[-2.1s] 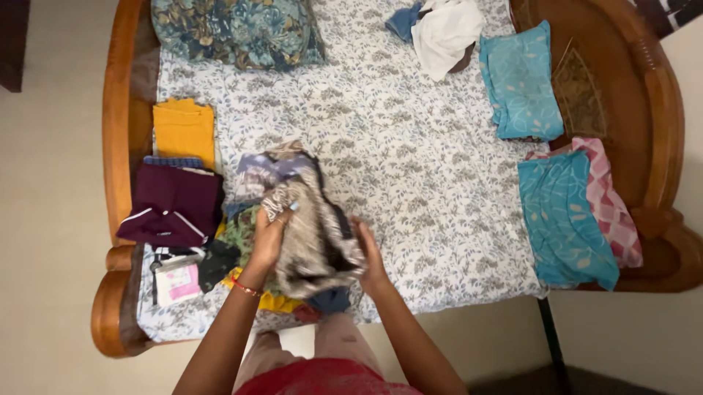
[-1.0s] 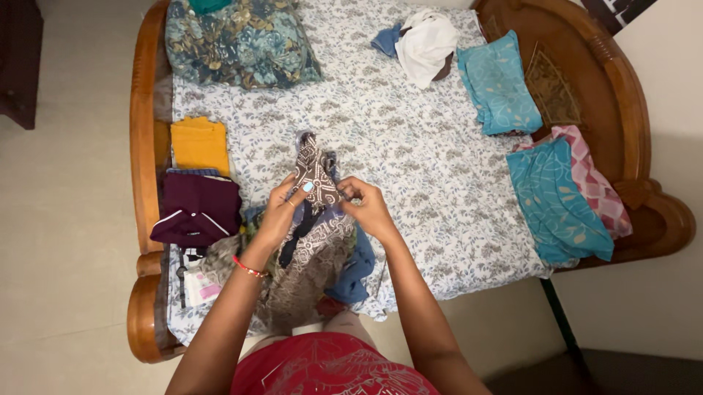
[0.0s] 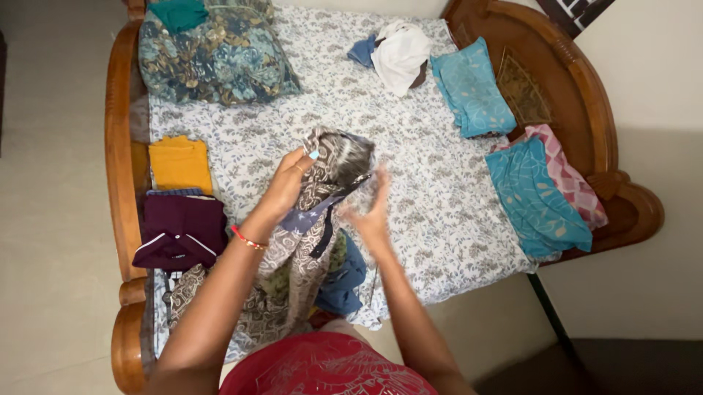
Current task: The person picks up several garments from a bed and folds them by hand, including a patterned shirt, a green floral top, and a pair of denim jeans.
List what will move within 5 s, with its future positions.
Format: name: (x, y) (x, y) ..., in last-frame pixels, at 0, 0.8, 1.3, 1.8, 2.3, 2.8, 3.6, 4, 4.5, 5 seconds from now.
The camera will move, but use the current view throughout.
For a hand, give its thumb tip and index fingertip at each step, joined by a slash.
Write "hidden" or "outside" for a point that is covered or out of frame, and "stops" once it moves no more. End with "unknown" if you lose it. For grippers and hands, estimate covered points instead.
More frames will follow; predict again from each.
brown patterned shirt: (308, 219) (354, 217) (269, 218) (301, 225) (305, 238) (288, 233) (286, 245) (321, 245) (297, 226) (305, 244)
left hand: (314, 156)/(327, 152) (339, 163)/(348, 148) (327, 195)/(329, 189) (354, 247)/(342, 219) (353, 240)/(356, 233) (344, 267)/(322, 217) (347, 257)/(348, 235) (383, 309)/(389, 275) (341, 275)/(350, 247) (352, 260)/(336, 241)
right hand: (341, 212)/(383, 173) (348, 194)/(351, 184) (323, 221)/(313, 217) (318, 217)/(310, 214) (316, 232)/(308, 230) (308, 224)/(301, 223) (304, 251)/(298, 251) (305, 237)/(299, 238) (304, 239)/(298, 241) (298, 230)/(292, 232)

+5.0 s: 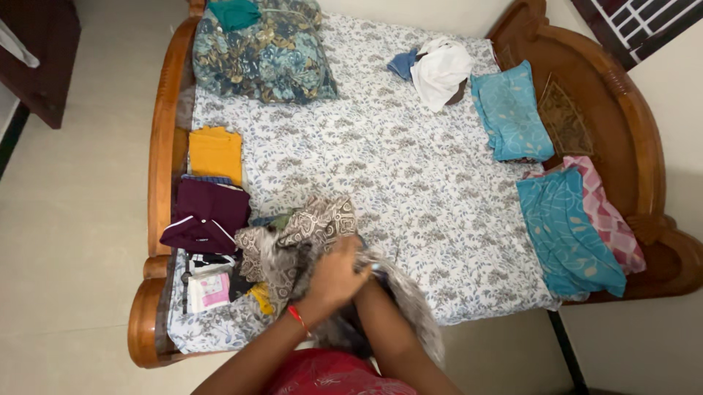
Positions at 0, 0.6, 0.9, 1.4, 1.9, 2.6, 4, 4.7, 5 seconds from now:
brown patterned shirt: (324, 247) (337, 263) (343, 225) (307, 234) (334, 244) (313, 201) (302, 255) (316, 250) (358, 231)
left hand: (369, 266)/(355, 246) (411, 323)/(407, 317) (392, 284)/(391, 262) (276, 199)/(265, 195) (303, 223)/(287, 196) (283, 169)/(304, 164) (281, 233)/(268, 227) (307, 203)/(305, 202) (313, 170)/(294, 186)
right hand: (318, 233)/(312, 235) (321, 223)/(315, 226) (338, 205)/(331, 208) (340, 215)/(332, 216) (373, 183)/(366, 185) (334, 256)/(334, 226) (332, 232)/(336, 226) (343, 240)/(347, 212) (451, 231)/(461, 204)

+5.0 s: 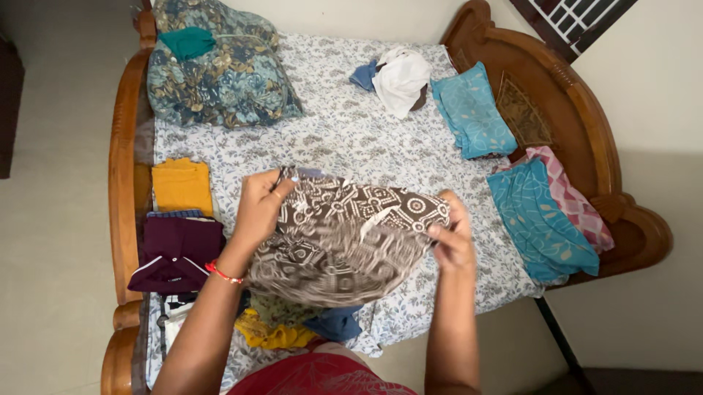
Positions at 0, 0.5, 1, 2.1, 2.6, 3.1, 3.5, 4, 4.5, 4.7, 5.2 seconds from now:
brown patterned shirt: (341, 236) (316, 243) (294, 280) (297, 265) (332, 254) (362, 255) (346, 234) (300, 244) (313, 258) (308, 244) (308, 254)
left hand: (290, 182)/(273, 199) (264, 176)/(271, 190) (320, 220)/(324, 225) (292, 222)/(295, 210) (301, 235)/(299, 233) (338, 250)/(337, 234) (278, 208)/(287, 215) (307, 204)/(303, 185) (297, 210)/(294, 200) (311, 211)/(322, 206) (278, 200)/(280, 186)
right hand: (429, 227)/(435, 200) (417, 220)/(428, 209) (335, 244)/(331, 238) (361, 218)/(370, 188) (416, 183)/(408, 191) (449, 183)/(437, 191) (465, 180)/(472, 172) (351, 228)/(352, 231) (361, 220)/(354, 217) (315, 248)/(315, 237) (349, 224)/(343, 221)

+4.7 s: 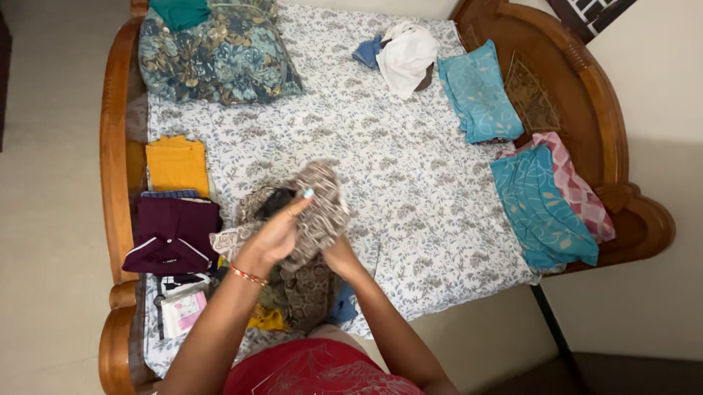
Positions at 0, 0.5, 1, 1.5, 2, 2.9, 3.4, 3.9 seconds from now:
brown patterned shirt: (308, 230) (307, 241) (356, 231) (344, 230) (315, 229) (243, 147) (310, 199) (309, 230)
left hand: (311, 198)/(323, 192) (277, 185)/(280, 170) (320, 259)/(309, 251) (246, 187)/(245, 167) (281, 162)/(280, 178) (265, 145)/(283, 149) (263, 187)/(275, 199) (279, 213)/(282, 205)
right hand: (315, 234)/(316, 222) (350, 212)/(344, 208) (421, 198)/(458, 157) (503, 204)/(511, 199) (354, 255)/(362, 204) (359, 190)/(345, 187) (379, 180)/(373, 178) (321, 237)/(326, 223)

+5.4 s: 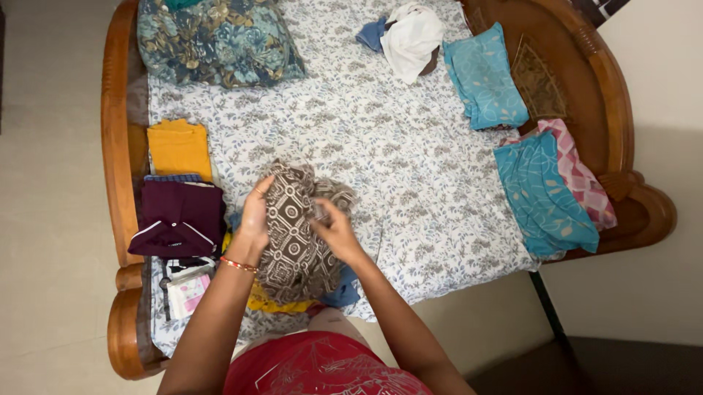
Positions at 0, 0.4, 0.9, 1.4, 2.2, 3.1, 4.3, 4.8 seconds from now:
brown patterned shirt: (297, 230) (290, 206) (289, 231) (314, 224) (301, 232) (338, 229) (292, 212) (228, 220)
left hand: (273, 175)/(291, 174) (215, 148)/(238, 144) (257, 154)/(271, 159) (296, 198)/(297, 196) (305, 176)/(313, 165) (322, 202)/(323, 196) (252, 159)/(254, 176) (81, 143)/(102, 145)
right hand: (309, 222)/(308, 203) (360, 239)/(370, 234) (320, 217)/(319, 213) (321, 197)/(322, 173) (311, 228)/(319, 205) (371, 179)/(363, 164) (257, 287)/(262, 261) (365, 255)/(369, 237)

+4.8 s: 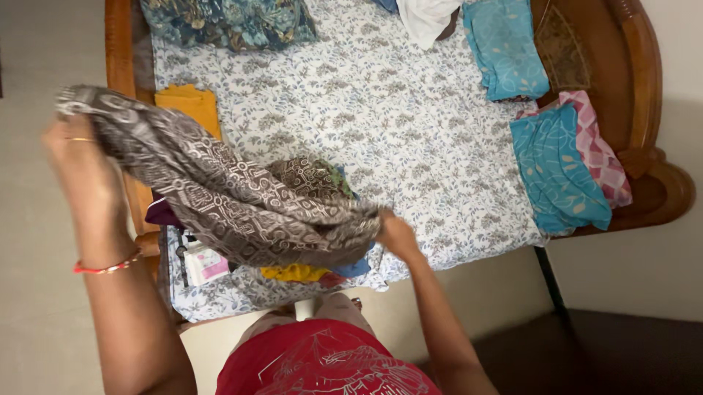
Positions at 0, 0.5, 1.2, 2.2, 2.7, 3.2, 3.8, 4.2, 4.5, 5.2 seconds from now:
brown patterned shirt: (236, 197) (333, 186) (330, 200) (327, 206) (327, 212) (351, 212) (467, 183) (459, 178) (459, 175) (447, 174)
pile of mixed-colour clothes: (308, 247) (308, 247) (308, 247) (273, 224) (267, 221) (298, 185) (421, 139) (445, 138) (455, 125) (455, 125)
left hand: (76, 112)/(99, 114) (268, 215)/(276, 210) (300, 224)/(289, 220) (297, 244)/(267, 249) (295, 247)/(284, 253) (320, 229)/(322, 227) (422, 198)/(425, 198) (433, 185)/(428, 186) (447, 199)/(425, 186) (376, 195)/(382, 193)
right hand: (376, 235)/(381, 216) (338, 265)/(334, 244) (352, 193)/(364, 176) (355, 202)/(363, 202) (344, 207)/(342, 212) (370, 206)/(360, 208) (492, 198)/(480, 195) (493, 199)/(489, 204) (481, 200)/(485, 201) (482, 200)/(463, 197)

